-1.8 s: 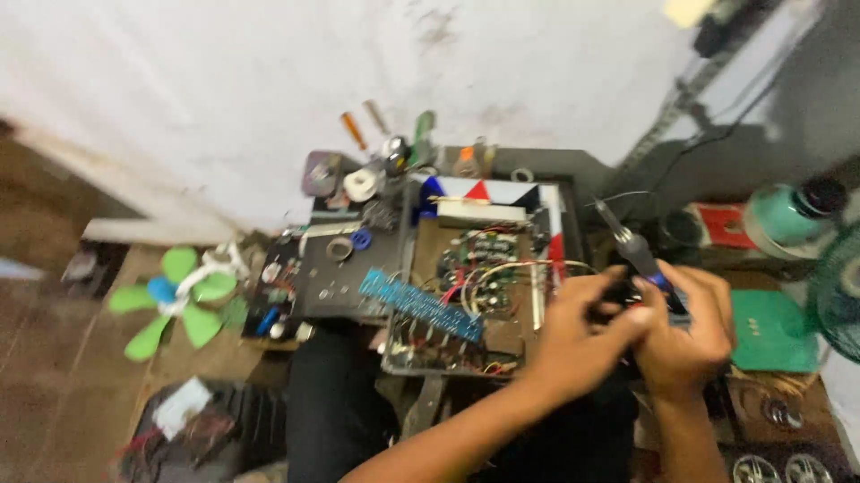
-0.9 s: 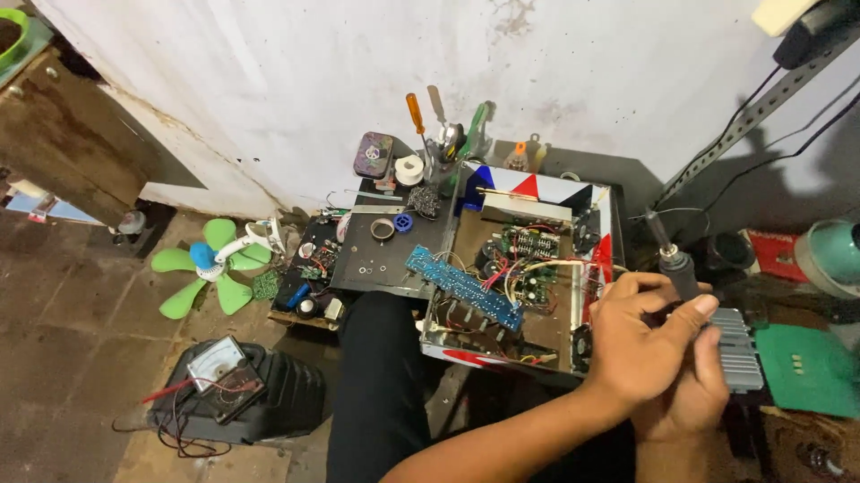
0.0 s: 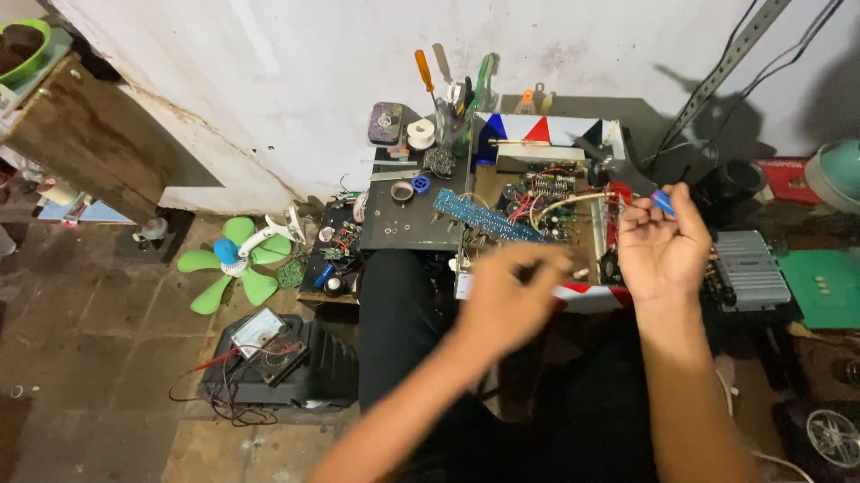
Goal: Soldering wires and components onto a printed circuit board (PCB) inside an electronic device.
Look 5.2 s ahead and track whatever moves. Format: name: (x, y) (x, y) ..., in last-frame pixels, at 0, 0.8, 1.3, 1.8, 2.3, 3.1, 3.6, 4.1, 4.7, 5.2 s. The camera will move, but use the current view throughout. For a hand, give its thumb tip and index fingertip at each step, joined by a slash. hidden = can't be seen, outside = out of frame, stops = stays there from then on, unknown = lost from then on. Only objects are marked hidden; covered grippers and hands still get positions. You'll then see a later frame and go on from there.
blue and grey soldering iron: (637, 184) (589, 221) (584, 230) (577, 231) (555, 229) (554, 230) (556, 231) (568, 232) stops
left hand: (560, 264)/(572, 263) (466, 197)/(453, 185) (478, 200)/(461, 181) (474, 193)/(464, 184) (452, 178)/(481, 185) (452, 179)/(461, 188) (458, 181)/(468, 195) (456, 177)/(472, 197) (457, 186)/(473, 195) (445, 184)/(465, 198)
right hand: (676, 187)/(671, 194) (613, 224)/(603, 220) (610, 234)/(598, 227) (603, 235)/(593, 229) (574, 238)/(572, 227) (573, 243)/(571, 230) (576, 243)/(572, 231) (592, 241)/(582, 232) stops

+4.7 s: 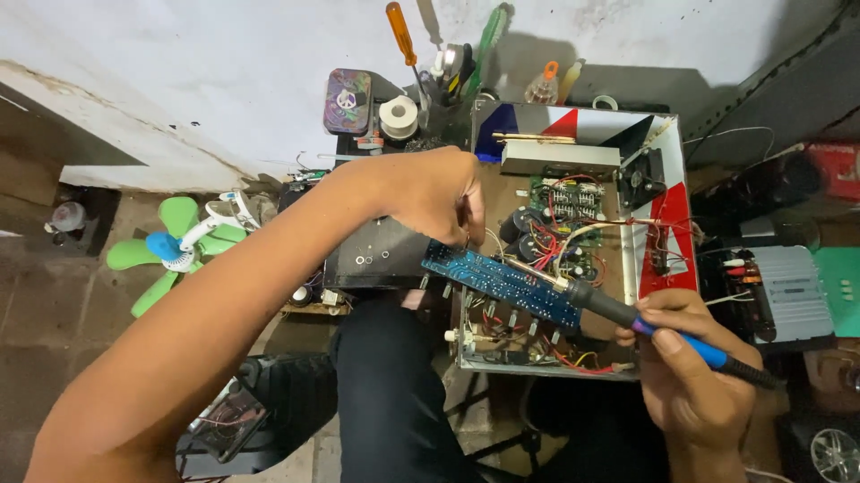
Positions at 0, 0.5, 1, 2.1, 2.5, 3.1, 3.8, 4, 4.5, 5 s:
blue and grey soldering iron: (622, 313) (615, 311) (577, 317) (569, 313) (570, 314) (570, 314) (599, 310) (601, 308) (602, 305) (614, 302)
left hand: (456, 237)/(478, 245) (437, 225)/(465, 244) (434, 218)/(461, 245) (434, 219)/(454, 244) (430, 218)/(455, 244) (430, 220)/(457, 244) (440, 207)/(471, 226) (445, 202)/(472, 226) (479, 190)/(485, 205) (454, 198)/(481, 216)
right hand: (659, 337)/(645, 320) (648, 332)/(637, 315) (601, 339)/(595, 323) (593, 337)/(588, 320) (593, 337)/(587, 320) (592, 335)/(585, 321) (628, 335)/(625, 319) (627, 335)/(623, 319) (626, 331)/(624, 313) (642, 329)/(636, 311)

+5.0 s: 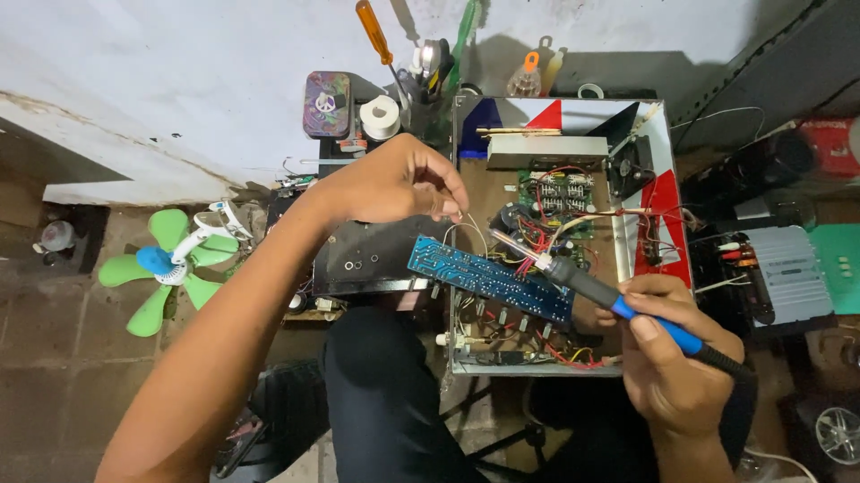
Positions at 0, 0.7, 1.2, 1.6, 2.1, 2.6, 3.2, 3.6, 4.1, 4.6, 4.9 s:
blue and grey soldering iron: (605, 295) (604, 299) (632, 271) (632, 203) (626, 197) (628, 205) (651, 207) (708, 201) (715, 226) stops
thin white wire: (473, 221) (472, 224) (466, 217) (467, 219) (463, 213) (474, 212) (489, 219) stops
left hand: (436, 197)/(465, 214) (449, 222)/(461, 217) (446, 215)/(458, 207) (445, 211)/(461, 212) (435, 204)/(455, 204) (459, 211)/(471, 202) (473, 216)/(482, 203) (474, 217)/(481, 202) stops
right hand: (634, 322)/(627, 304) (633, 324)/(625, 306) (659, 299)/(663, 269) (684, 198)/(668, 188) (677, 180)/(662, 182) (673, 185)/(654, 184) (711, 178)/(690, 183) (782, 165)/(756, 172) (789, 203)/(764, 204) (794, 204)/(755, 207) (796, 204)/(756, 204)

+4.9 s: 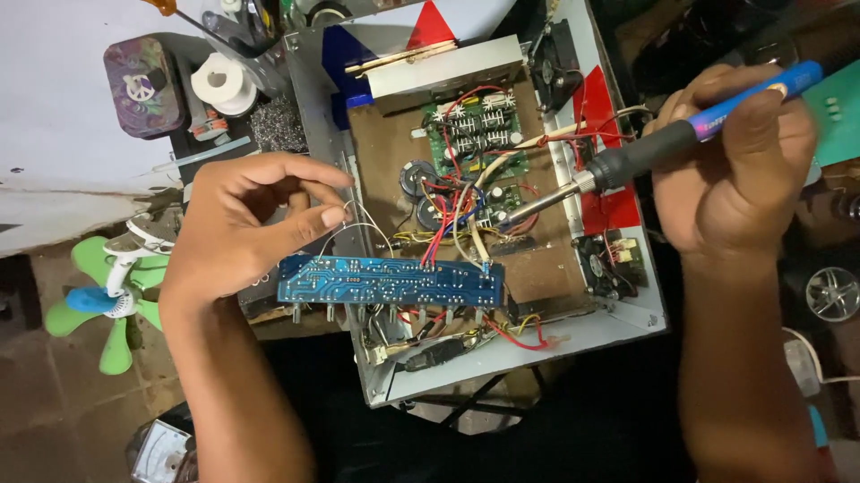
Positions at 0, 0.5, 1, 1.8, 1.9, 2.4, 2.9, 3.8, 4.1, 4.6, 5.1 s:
blue and grey soldering iron: (656, 148) (654, 149) (648, 154) (652, 154) (653, 153) (652, 152) (658, 154) (664, 151) (658, 153) (677, 141) (675, 140)
thin white wire: (367, 213) (367, 216) (354, 217) (336, 220) (336, 220) (329, 219) (318, 217) (305, 227) (302, 236) (301, 232) (312, 227)
left hand: (340, 211)/(346, 187) (339, 211)/(345, 185) (332, 215)/(343, 188) (321, 219)/(330, 190) (321, 219)/(330, 190) (309, 220)/(320, 193) (299, 221)/(311, 187) (281, 236)/(299, 194) (273, 250)/(294, 211) (263, 232)/(289, 210) (281, 223)/(303, 213)
right hand: (756, 99)/(705, 101) (747, 100)/(702, 101) (712, 119)/(684, 111) (697, 150)/(678, 123) (697, 146)/(677, 125) (693, 156)/(676, 130) (694, 146)/(678, 128) (693, 182)/(672, 142) (693, 189)/(664, 144) (700, 167)/(678, 132) (699, 201)/(663, 137)

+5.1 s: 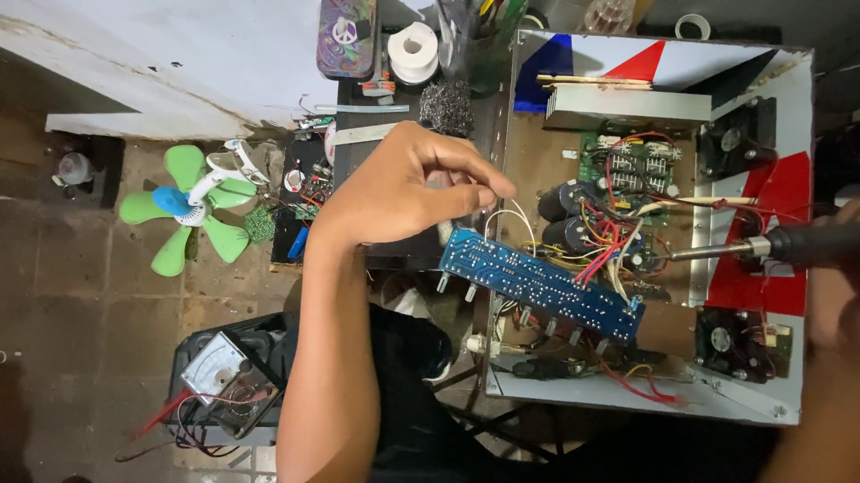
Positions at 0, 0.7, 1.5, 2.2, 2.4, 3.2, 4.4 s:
thin white wire: (519, 209) (522, 211) (523, 211) (522, 211) (523, 211) (523, 211) (539, 224)
left hand: (494, 195)/(512, 193) (495, 201)/(513, 200) (491, 200)/(512, 199) (486, 199)/(510, 203) (488, 199)/(512, 201) (492, 201)/(512, 202) (509, 207)/(533, 212)
right hand: (818, 310)/(800, 236) outside/(840, 220) outside/(845, 219) outside/(842, 226) outside/(849, 222) (858, 259)/(834, 233) unknown

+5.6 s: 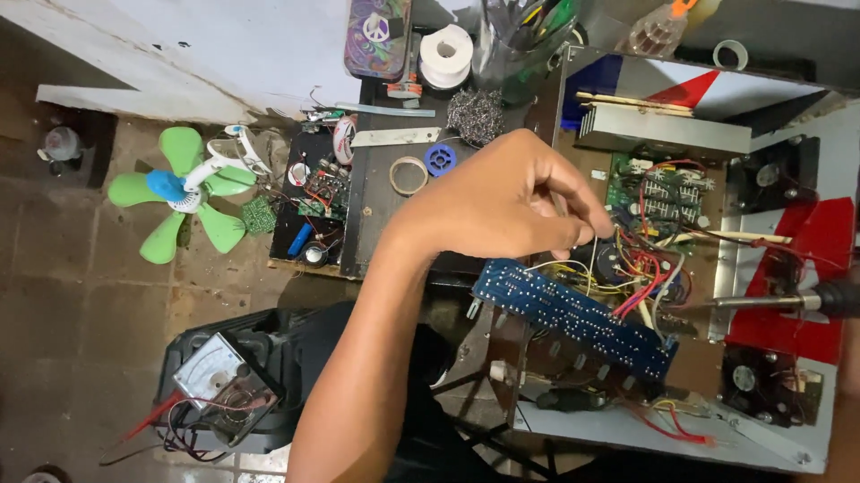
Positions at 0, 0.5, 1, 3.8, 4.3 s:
thin white wire: (594, 252) (595, 252) (579, 242) (582, 231) (588, 233)
left hand: (579, 229)/(603, 242) (556, 226)/(605, 236) (560, 240)/(575, 240) (550, 239)/(556, 236) (556, 239)/(561, 236)

